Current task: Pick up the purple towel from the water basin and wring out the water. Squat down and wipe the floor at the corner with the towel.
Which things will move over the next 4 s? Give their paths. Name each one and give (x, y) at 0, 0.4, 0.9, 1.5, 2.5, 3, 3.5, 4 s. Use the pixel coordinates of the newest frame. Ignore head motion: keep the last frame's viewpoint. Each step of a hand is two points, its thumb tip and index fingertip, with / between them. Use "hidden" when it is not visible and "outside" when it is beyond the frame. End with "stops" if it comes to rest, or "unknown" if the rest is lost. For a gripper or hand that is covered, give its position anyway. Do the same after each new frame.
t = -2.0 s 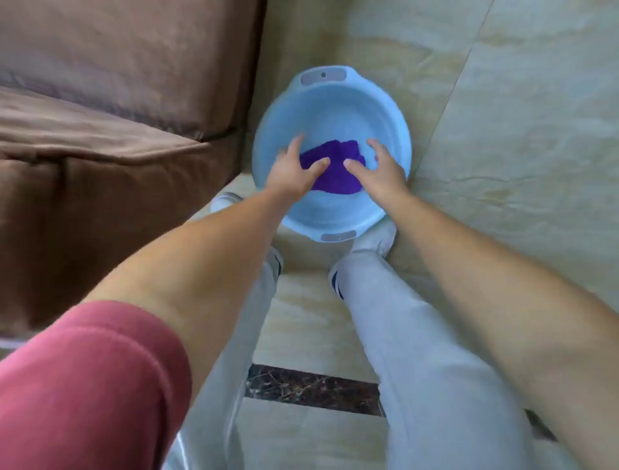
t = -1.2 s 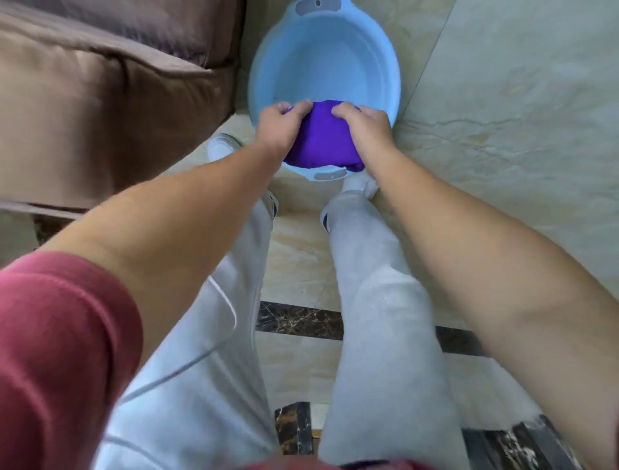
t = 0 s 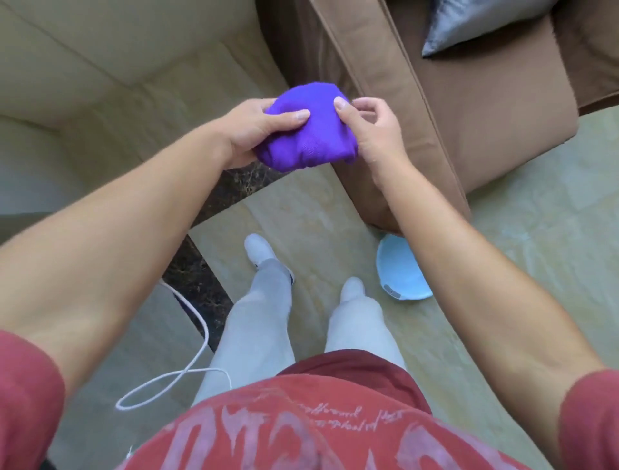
purple towel: (309, 128) (238, 40) (223, 43) (219, 55) (151, 90) (141, 93) (79, 124) (81, 150)
left hand: (306, 119)/(309, 116) (234, 23)/(242, 34) (209, 44)/(205, 39) (194, 84)/(185, 76) (170, 153)/(152, 143) (154, 171)/(130, 168) (158, 176)/(130, 168) (154, 202)/(132, 220)
right hand: (338, 101)/(349, 109) (244, 6)/(248, 21) (229, 34)/(230, 26) (218, 64)/(218, 52) (156, 107)/(146, 94) (147, 106)/(138, 93) (90, 143)/(78, 126) (95, 167)/(81, 159)

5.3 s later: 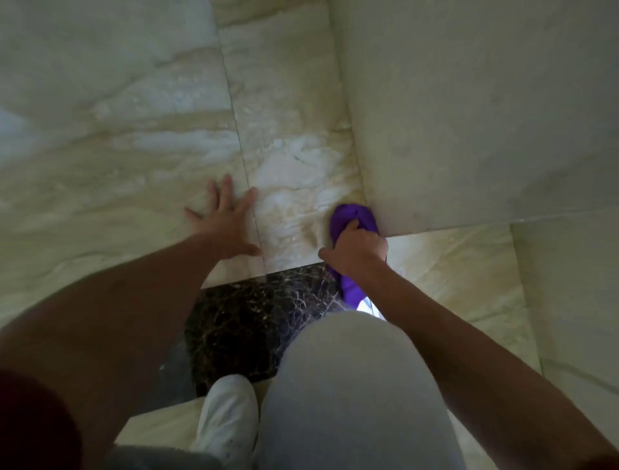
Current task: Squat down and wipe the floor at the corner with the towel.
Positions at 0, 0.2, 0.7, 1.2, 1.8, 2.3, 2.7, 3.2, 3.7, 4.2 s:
purple towel: (353, 244) (347, 245) (340, 201) (327, 133) (302, 15) (248, 8) outside outside (331, 150) (349, 241)
left hand: (264, 255)/(251, 190) (276, 248)/(259, 184) (267, 192)/(256, 135) (235, 165)/(224, 112) (212, 72)/(200, 35) (195, 66)/(183, 30) (194, 88)/(183, 28) (222, 96)/(181, 29) (235, 127)/(218, 89) (278, 226)/(290, 194)
right hand: (325, 251)/(361, 216) (324, 256)/(349, 215) (317, 214)/(332, 186) (308, 135)/(322, 111) (290, 23)/(298, 3) (234, 18)/outside outside outside (319, 162)/(323, 143) (336, 259)/(336, 236)

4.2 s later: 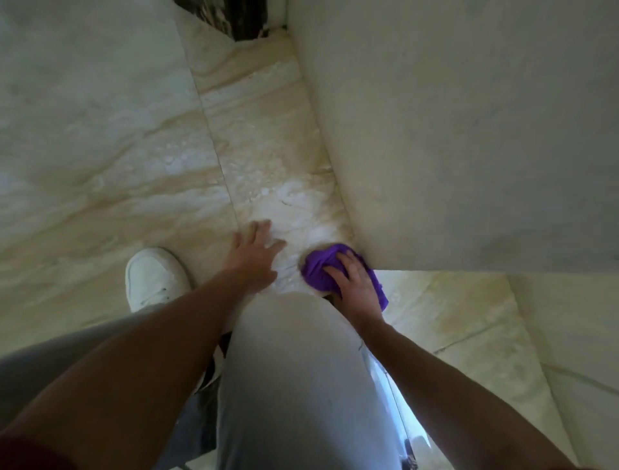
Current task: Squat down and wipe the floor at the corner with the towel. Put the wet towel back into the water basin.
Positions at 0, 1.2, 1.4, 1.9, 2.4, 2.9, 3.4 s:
purple towel: (341, 274) hidden hidden hidden hidden hidden outside

